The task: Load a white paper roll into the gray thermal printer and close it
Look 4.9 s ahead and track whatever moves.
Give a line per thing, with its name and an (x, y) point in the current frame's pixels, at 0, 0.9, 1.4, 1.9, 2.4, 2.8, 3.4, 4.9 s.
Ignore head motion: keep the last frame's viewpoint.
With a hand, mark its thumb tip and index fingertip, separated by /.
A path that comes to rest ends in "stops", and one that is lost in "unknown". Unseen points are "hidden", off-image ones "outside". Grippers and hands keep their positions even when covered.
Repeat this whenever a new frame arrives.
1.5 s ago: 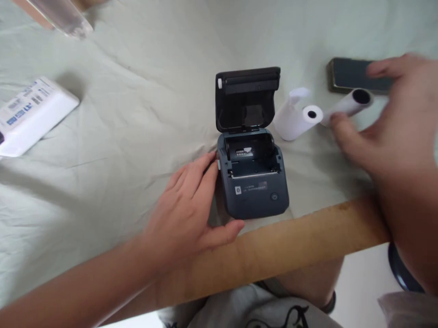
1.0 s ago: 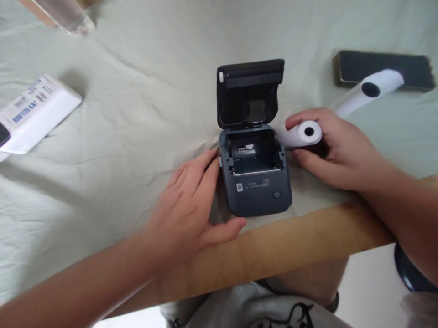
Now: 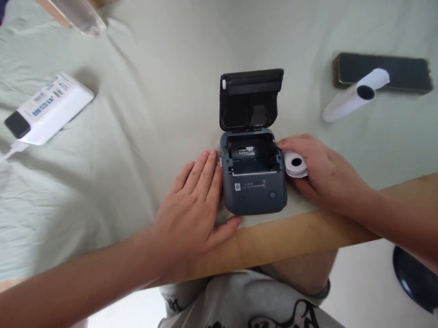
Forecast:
thick white paper roll with small core: (294, 164) (340, 145) (328, 126) (250, 151) (255, 164) (255, 168) (263, 188) (263, 188)
left hand: (238, 218)/(225, 165) (223, 176)/(227, 135) (223, 173)/(227, 135) (224, 177)/(226, 138) (227, 214)/(249, 185) (219, 205)/(248, 189) (227, 211)/(251, 160) unknown
right hand: (284, 166)/(265, 152) (297, 153)/(308, 145) (303, 154)/(299, 112) (249, 151)/(251, 146) (266, 173)/(262, 166) (291, 140)/(296, 128) (261, 164)/(250, 140) (321, 107)/(339, 121)

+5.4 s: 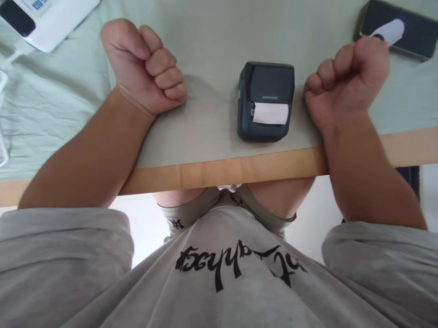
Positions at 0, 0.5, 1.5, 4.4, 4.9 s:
right hand: (351, 41)/(351, 74) (381, 34)/(354, 90) outside/(384, 83) unknown

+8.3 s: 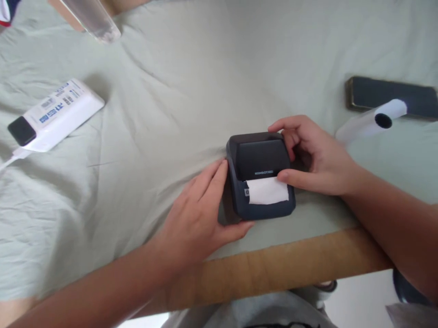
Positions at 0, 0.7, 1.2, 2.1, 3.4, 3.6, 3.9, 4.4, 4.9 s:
thick white paper roll with small core: (267, 190) (267, 190) (267, 190) (362, 96) (296, 130) (299, 128) stops
thin white paper roll with wide black core: (365, 126) (365, 126) (365, 126) (365, 126) (365, 126) (364, 125) (357, 125) (333, 131) (337, 127)
left hand: (244, 214)/(235, 158) (243, 211)/(242, 165) (246, 212)/(234, 162) (242, 213)/(233, 162) (241, 212)/(232, 162) (237, 212)/(232, 163) (237, 210)/(233, 161) (237, 211)/(229, 161) (233, 210)/(234, 153)
right hand: (268, 179)/(263, 135) (267, 177)/(262, 134) (282, 129)/(303, 119) (331, 94)/(311, 88) (285, 146)/(291, 115) (358, 113)/(377, 92) (355, 119)/(377, 99) (322, 142)/(341, 120) (324, 138)/(331, 112)

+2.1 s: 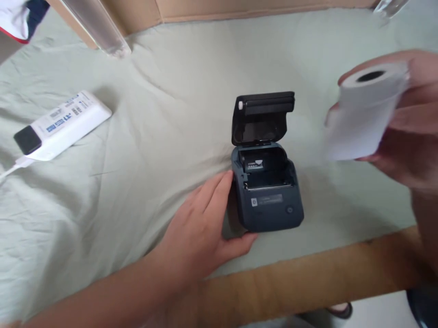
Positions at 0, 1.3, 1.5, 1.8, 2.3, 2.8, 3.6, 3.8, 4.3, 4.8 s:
thick white paper roll with small core: (364, 109) (299, 140) (303, 139) stops
thin white paper roll with wide black core: (366, 134) (366, 134) (365, 136) (357, 135) (334, 141) (338, 137) (368, 121) (378, 116) (270, 154) (271, 178)
left hand: (246, 225)/(237, 171) (245, 224)/(236, 171) (241, 224)/(236, 173) (241, 221)/(237, 171) (241, 222)/(233, 170) (238, 222)/(238, 163) (242, 221)/(235, 171) (245, 222)/(234, 171) (249, 221)/(238, 172) (246, 224)/(266, 197)
right hand: (333, 107)/(311, 101) (288, 156)/(292, 126) (360, 125)/(375, 105) (355, 130)/(375, 111) (325, 151)/(342, 131) (326, 148)/(331, 123) unknown

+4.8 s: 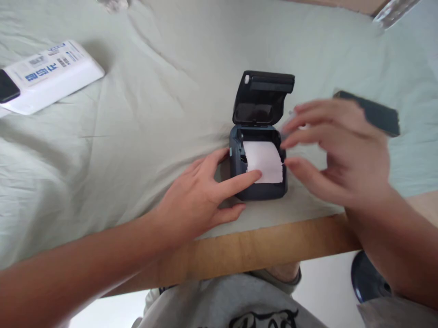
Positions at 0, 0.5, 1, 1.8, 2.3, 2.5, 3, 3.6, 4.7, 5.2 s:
gray thermal printer: (258, 159) (258, 160) (258, 160) (258, 160) (258, 160) (258, 160) (258, 160) (257, 160) (266, 173) (263, 172)
thin white paper roll with wide black core: (262, 159) (263, 174) (265, 173) (265, 173) (265, 173) (265, 173) (265, 173) (265, 173) (265, 173) (265, 168)
black smartphone: (368, 112) (368, 112) (368, 112) (359, 105) (359, 106) (358, 105) (368, 110) stops
left hand: (235, 199)/(256, 175) (232, 200)/(254, 181) (231, 194)/(246, 160) (231, 192)/(248, 157) (232, 192)/(247, 158) (232, 191)/(247, 158) (232, 192)/(247, 159) (241, 199)/(239, 141) (240, 212)/(241, 151) (243, 211)/(242, 154)
right hand: (276, 155)/(272, 147) (300, 163)/(269, 146) (292, 164)/(264, 153) (340, 123)/(349, 97) (338, 124)/(371, 86) (339, 125)/(364, 89) (349, 111)/(364, 106) (276, 160)/(294, 173) (278, 168)/(316, 173) (263, 158)/(262, 151)

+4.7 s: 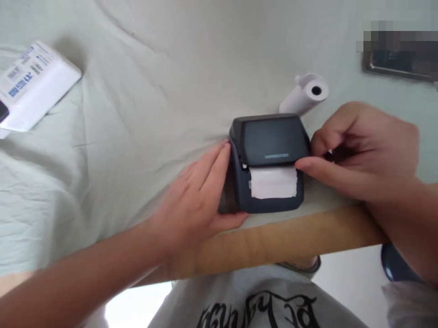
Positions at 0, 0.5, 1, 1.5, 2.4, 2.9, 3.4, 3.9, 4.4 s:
thick white paper roll with small core: (305, 96) (305, 96) (305, 96) (305, 96) (307, 124) (308, 124) (313, 122) (330, 122) (265, 145)
thin white paper roll with wide black core: (273, 181) (270, 156) (317, 118) (365, 79) (382, 79) stops
left hand: (245, 206)/(237, 141) (248, 205)/(239, 144) (248, 200)/(237, 149) (241, 200)/(237, 144) (239, 201)/(237, 145) (239, 200)/(238, 146) (240, 202)/(239, 144) (241, 203)/(238, 145) (245, 205)/(236, 145)
right hand: (283, 157)/(334, 158) (265, 145)/(265, 136) unknown

